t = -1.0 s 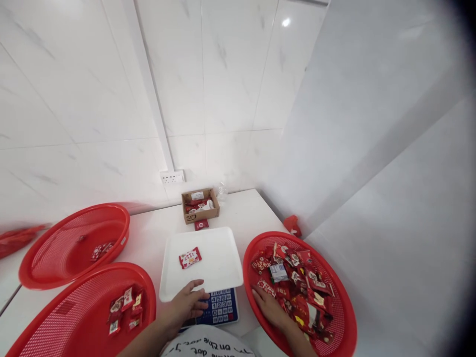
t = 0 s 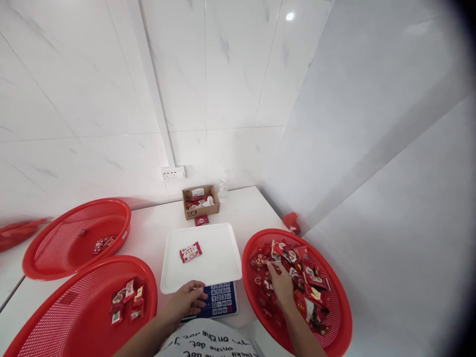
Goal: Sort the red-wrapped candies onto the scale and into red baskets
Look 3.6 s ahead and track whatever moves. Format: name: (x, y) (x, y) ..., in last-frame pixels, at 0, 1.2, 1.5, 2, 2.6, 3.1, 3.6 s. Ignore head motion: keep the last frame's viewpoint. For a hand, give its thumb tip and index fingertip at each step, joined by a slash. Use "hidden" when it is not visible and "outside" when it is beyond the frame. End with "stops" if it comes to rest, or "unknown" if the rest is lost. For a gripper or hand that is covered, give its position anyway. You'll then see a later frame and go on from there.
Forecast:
red candy packet with white emblem: hidden hidden hidden hidden (259, 274) (233, 251) (219, 249)
left hand: (207, 286)/(205, 288) (211, 286)/(214, 262) (206, 293)/(210, 273) (205, 293)/(210, 273) (205, 294)/(210, 274) (196, 295)/(201, 271) (202, 273)/(198, 253)
right hand: (267, 262)/(267, 264) (256, 283)/(255, 269) (258, 296)/(254, 282) unknown

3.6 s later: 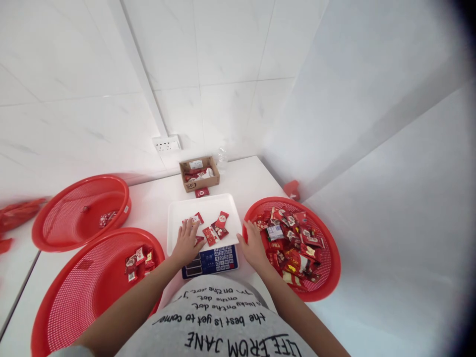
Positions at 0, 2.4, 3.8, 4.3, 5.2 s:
white and red candy packet: (195, 221) hidden (200, 213) stops
dark red candy packet: (219, 229) (219, 229) (210, 233) stops
red candy packet with white emblem: (222, 218) (222, 218) (213, 220) stops
left hand: (204, 240)/(199, 223) (201, 227)/(202, 223) (213, 239)/(215, 221) (201, 253)/(202, 236) (203, 254)/(205, 243)
right hand: (239, 235)/(242, 223) (243, 254)/(244, 241) (253, 241)/(253, 231) unknown

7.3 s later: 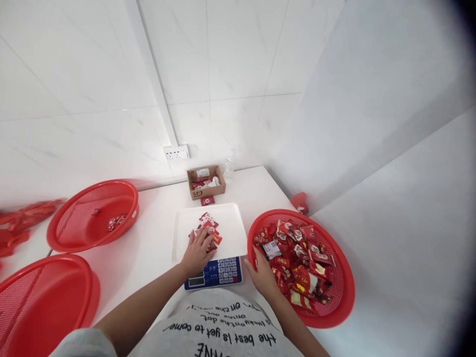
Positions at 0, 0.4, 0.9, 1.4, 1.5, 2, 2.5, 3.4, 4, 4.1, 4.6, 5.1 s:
red plastic mesh basket: (43, 307) (43, 307) (43, 307) (43, 307) (43, 307) (43, 307) (14, 328) (76, 305) (113, 261) stops
white and red candy packet: (207, 219) (207, 219) (207, 219) (207, 219) (207, 219) (207, 219) (207, 219) (207, 219) (207, 219) (207, 219) (205, 222) (200, 227)
dark red candy packet: (210, 241) (210, 241) (210, 241) (210, 241) (210, 241) (210, 241) (210, 241) (210, 241) (210, 241) (210, 241) (198, 235) (185, 227)
small red patterned candy: hidden hidden (196, 244) (197, 255) (207, 261) (256, 262) (260, 268) stops
left hand: (215, 249)/(214, 235) (216, 242)/(212, 224) (199, 246)/(197, 240) (200, 256)/(199, 252) (208, 266)/(210, 261) (128, 266)/(115, 252) (143, 287)/(134, 271) (154, 235)/(143, 227) (179, 231)/(175, 217) (199, 242)/(199, 223) (210, 241)/(212, 229) (186, 228)/(186, 225)
right hand: (248, 260)/(252, 247) (247, 259)/(251, 246) (247, 260)/(251, 246) (241, 265)/(244, 250) (223, 271)/(220, 258) (252, 258)/(251, 253) (255, 266)/(257, 260) stops

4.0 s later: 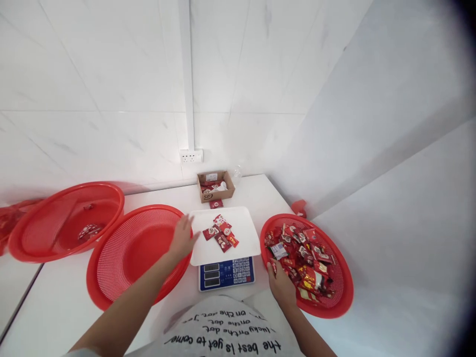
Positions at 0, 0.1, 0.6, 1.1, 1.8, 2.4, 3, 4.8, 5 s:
white and red candy packet: (219, 221) (219, 221) (219, 224) (221, 227) (221, 227) (235, 231) (210, 229) (168, 270) (168, 270)
dark red candy packet: (222, 242) (222, 242) (212, 235) (201, 228) (166, 255) (166, 255) (166, 255) hidden hidden
red candy packet with white emblem: (227, 231) (227, 231) (227, 231) (227, 231) (227, 231) (239, 234) (211, 230) hidden hidden
small orange-red candy: (233, 240) (233, 240) (233, 240) (233, 240) (233, 240) (246, 237) (214, 228) hidden hidden
small red patterned candy: (273, 267) (272, 267) (272, 267) (272, 267) (273, 268) (272, 269) (273, 269) (226, 237) (226, 237)
left hand: (197, 232)/(192, 217) (217, 242)/(216, 224) (225, 242)/(227, 231) (208, 228)/(206, 226) (224, 231)/(221, 220) (245, 242)/(245, 232) (213, 231)/(212, 225) (201, 268)/(201, 252) (210, 264)/(209, 249)

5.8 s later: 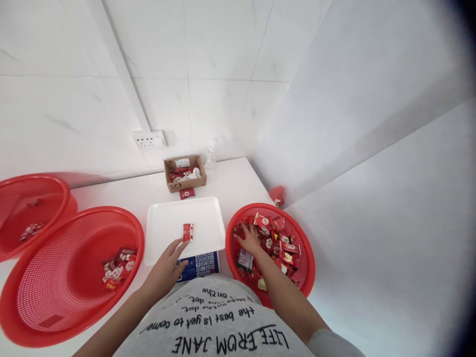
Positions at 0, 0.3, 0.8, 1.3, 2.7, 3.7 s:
small red patterned candy: (187, 232) (187, 232) (187, 232) (187, 232) (173, 232) (172, 233)
red candy packet with white print: hidden hidden (244, 235) (230, 226) (189, 233) (186, 247)
left hand: (184, 259)/(187, 243) (184, 262)/(188, 247) (180, 265)/(186, 251) (177, 268)/(184, 254) (201, 250)/(204, 230) (186, 254)/(185, 236)
right hand: (236, 235)/(242, 223) (233, 248)/(233, 236) (242, 246)/(237, 239) (226, 229)/(228, 220) (238, 257)/(242, 245) (241, 257)/(241, 243)

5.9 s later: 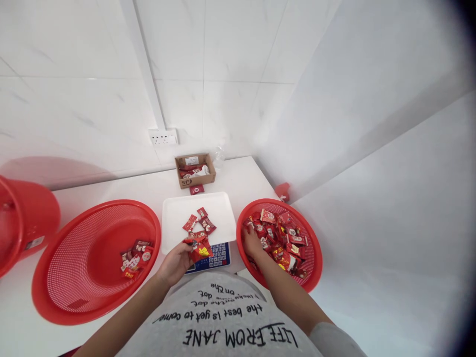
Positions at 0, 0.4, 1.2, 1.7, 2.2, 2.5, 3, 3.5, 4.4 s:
red plastic mesh basket: (97, 261) (97, 261) (97, 261) (97, 261) (97, 261) (97, 261) (97, 261) (97, 261) (93, 220)
red and yellow snack packets: (200, 250) (199, 252) (206, 254) (236, 247) (234, 249) (234, 249) (235, 249) (235, 249) (249, 249)
left hand: (193, 248)/(198, 239) (193, 251)/(197, 241) (205, 254)/(209, 247) (201, 246)/(206, 242) (212, 234)/(214, 219) (210, 238)/(213, 222) (214, 231)/(212, 218) (185, 230)/(179, 214) (132, 240)/(140, 225)
right hand: (243, 237)/(241, 227) (251, 237)/(248, 234) (208, 253)/(203, 242) (241, 245)/(241, 243) (240, 246)/(237, 245) (240, 246)/(237, 243) (239, 246)/(237, 244) (239, 246)/(238, 244) (254, 248)/(258, 245)

